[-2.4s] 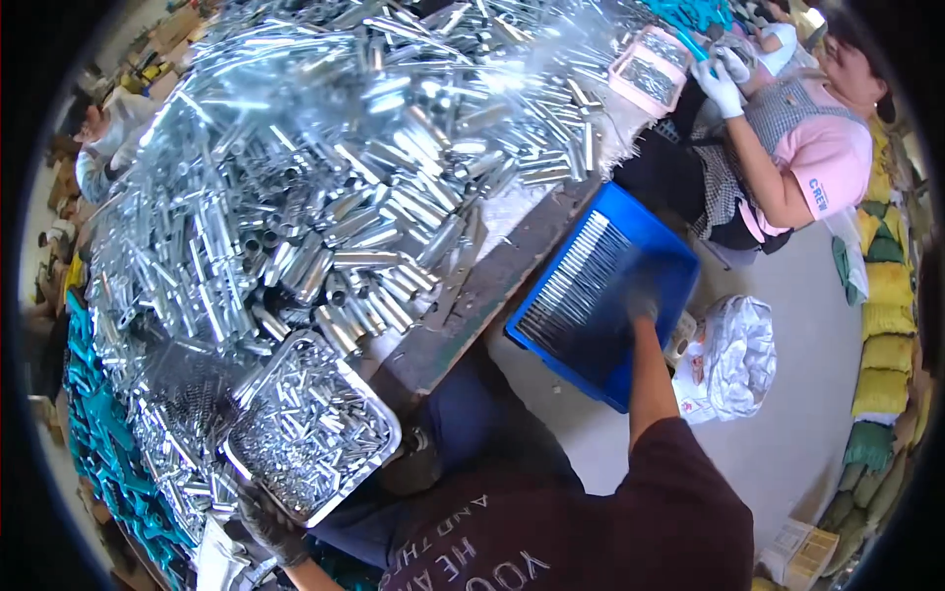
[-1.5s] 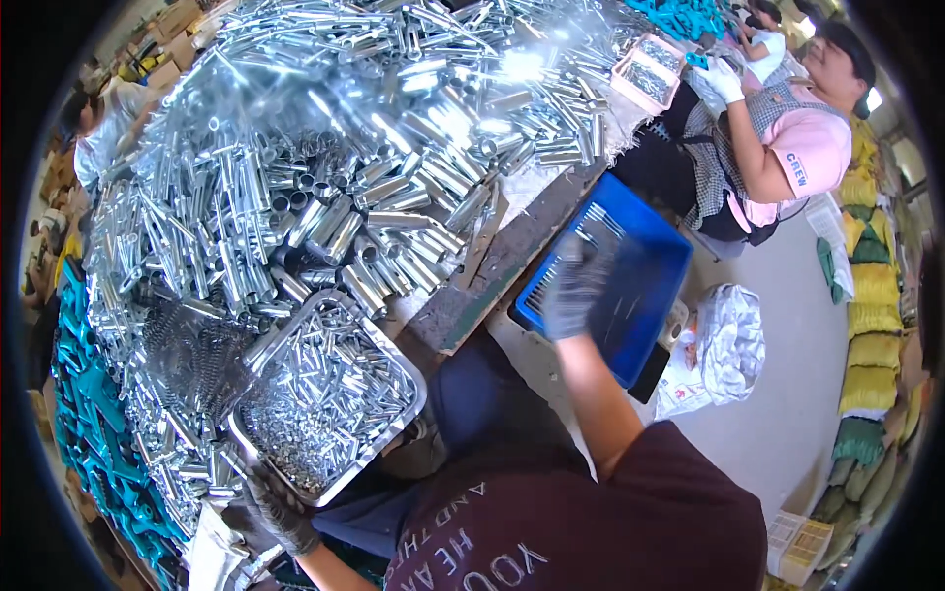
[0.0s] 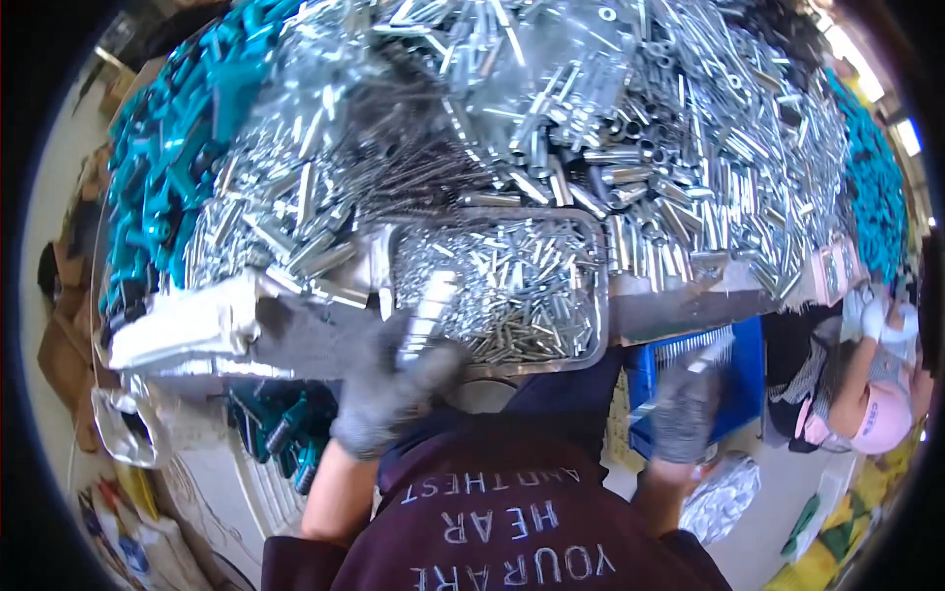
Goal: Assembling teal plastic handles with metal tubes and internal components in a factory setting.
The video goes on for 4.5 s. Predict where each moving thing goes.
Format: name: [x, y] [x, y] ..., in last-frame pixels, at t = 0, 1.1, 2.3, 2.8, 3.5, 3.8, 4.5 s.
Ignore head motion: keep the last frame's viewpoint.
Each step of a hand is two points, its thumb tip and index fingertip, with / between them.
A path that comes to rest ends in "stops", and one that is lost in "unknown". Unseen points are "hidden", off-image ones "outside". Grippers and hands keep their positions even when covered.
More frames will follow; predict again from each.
slotted metal tube: [428, 313] [436, 348] [368, 316] [364, 309] [366, 319] [369, 310] [359, 324]
thin metal rod: [709, 355] [508, 303] hidden hidden hidden hidden hidden
straight teal plastic sleeve: hidden hidden hidden hidden hidden [265, 35] [535, 226]
left hand: [455, 352]/[444, 332] [430, 371]/[422, 350] [362, 336]/[373, 327] [358, 327]/[369, 312] [363, 333]/[374, 315] [365, 325]/[377, 311] [349, 342]/[368, 334]
right hand: [704, 371]/[697, 359] [568, 270]/[549, 273] [515, 105]/[523, 95] [220, 198]/[209, 174] [232, 83]/[236, 60] [284, 27]/[294, 13] [535, 216]/[537, 198]

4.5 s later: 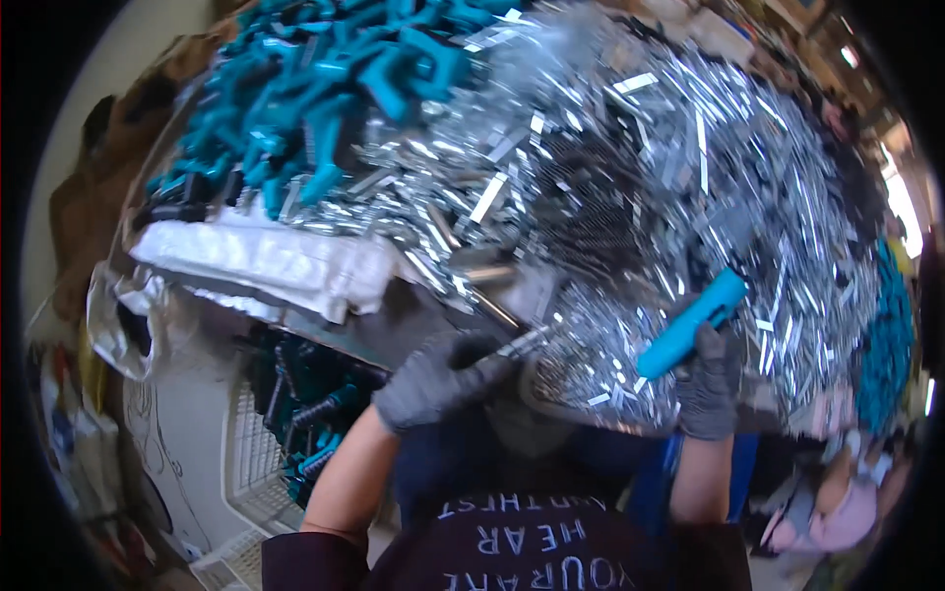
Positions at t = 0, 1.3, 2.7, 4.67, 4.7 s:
slotted metal tube: [517, 347] [608, 349] hidden [641, 444] [642, 444]
straight teal plastic sleeve: [691, 324] [601, 349] [619, 359] [651, 373] [651, 373]
left hand: [509, 361]/[513, 358] [593, 379]/[581, 352] [607, 393]/[603, 347] [599, 372]/[596, 353] [597, 372]/[595, 354]
right hand: [701, 319]/[693, 302] [639, 348]/[644, 330] [631, 370]/[646, 356] [659, 377]/[637, 356] [662, 375]/[638, 360]

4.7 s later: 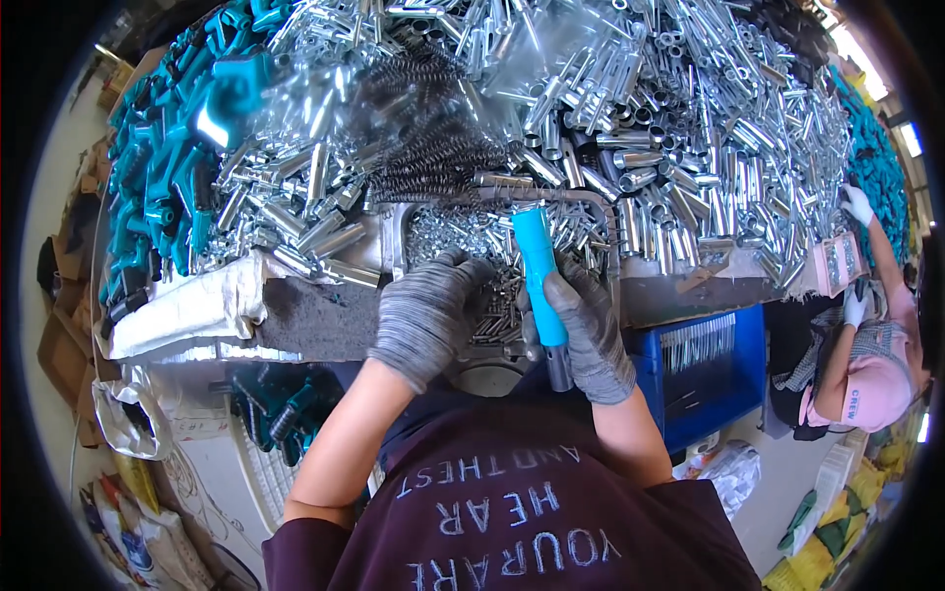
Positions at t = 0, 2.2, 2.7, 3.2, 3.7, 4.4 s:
slotted metal tube: [558, 366] [570, 292] hidden hidden hidden hidden
straight teal plastic sleeve: [540, 278] [620, 226] [650, 249] [634, 241] [629, 240] [594, 293]
left hand: [485, 295]/[478, 276] [555, 307]/[552, 299] [668, 2]/outside [767, 48]/[748, 24] [769, 15]/[759, 6] [509, 281]/[476, 209]
right hand: [545, 277]/[528, 266] [641, 229]/[597, 211] [674, 262]/[623, 250] [658, 252]/[614, 252] [646, 248]/[604, 247] [615, 309]/[567, 295]

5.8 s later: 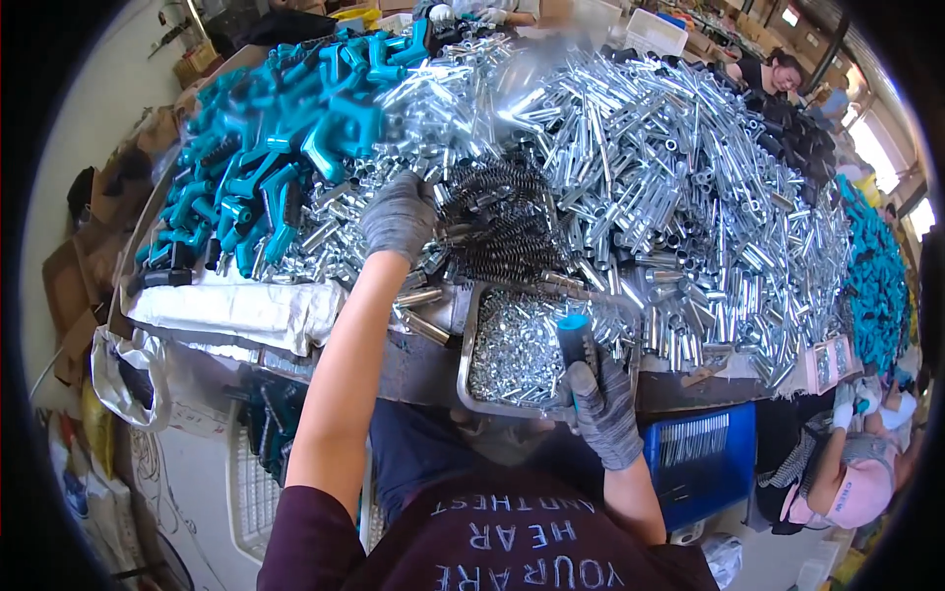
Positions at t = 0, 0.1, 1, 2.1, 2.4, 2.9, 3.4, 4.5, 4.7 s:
straight teal plastic sleeve: [580, 362] [583, 363] [528, 377] [553, 378] [551, 376] [552, 373] [569, 369] [572, 419] [569, 428]
black plastic collar: [577, 343] [579, 344] [517, 363] [541, 365] [540, 363] [542, 359] [561, 354] [562, 383] [564, 395]
teal pistol-grip handle: hidden hidden hidden [496, 237] [494, 236] [529, 248] [506, 204] [530, 285] [523, 291]
left hand: [430, 183]/[413, 183] [426, 187]/[421, 180] [367, 215]/[363, 203] [499, 220]/[488, 163] [500, 212]/[489, 167] [536, 220]/[527, 166] [510, 179]/[481, 124] [594, 302]/[566, 263] [609, 339]/[580, 280]
right hand: [574, 367]/[566, 349] [576, 366]/[567, 352] [509, 391]/[521, 354] [530, 393]/[545, 352] [526, 392]/[538, 356] [528, 384]/[543, 346] [548, 380]/[562, 335] [604, 387]/[513, 404] [609, 396]/[507, 408]

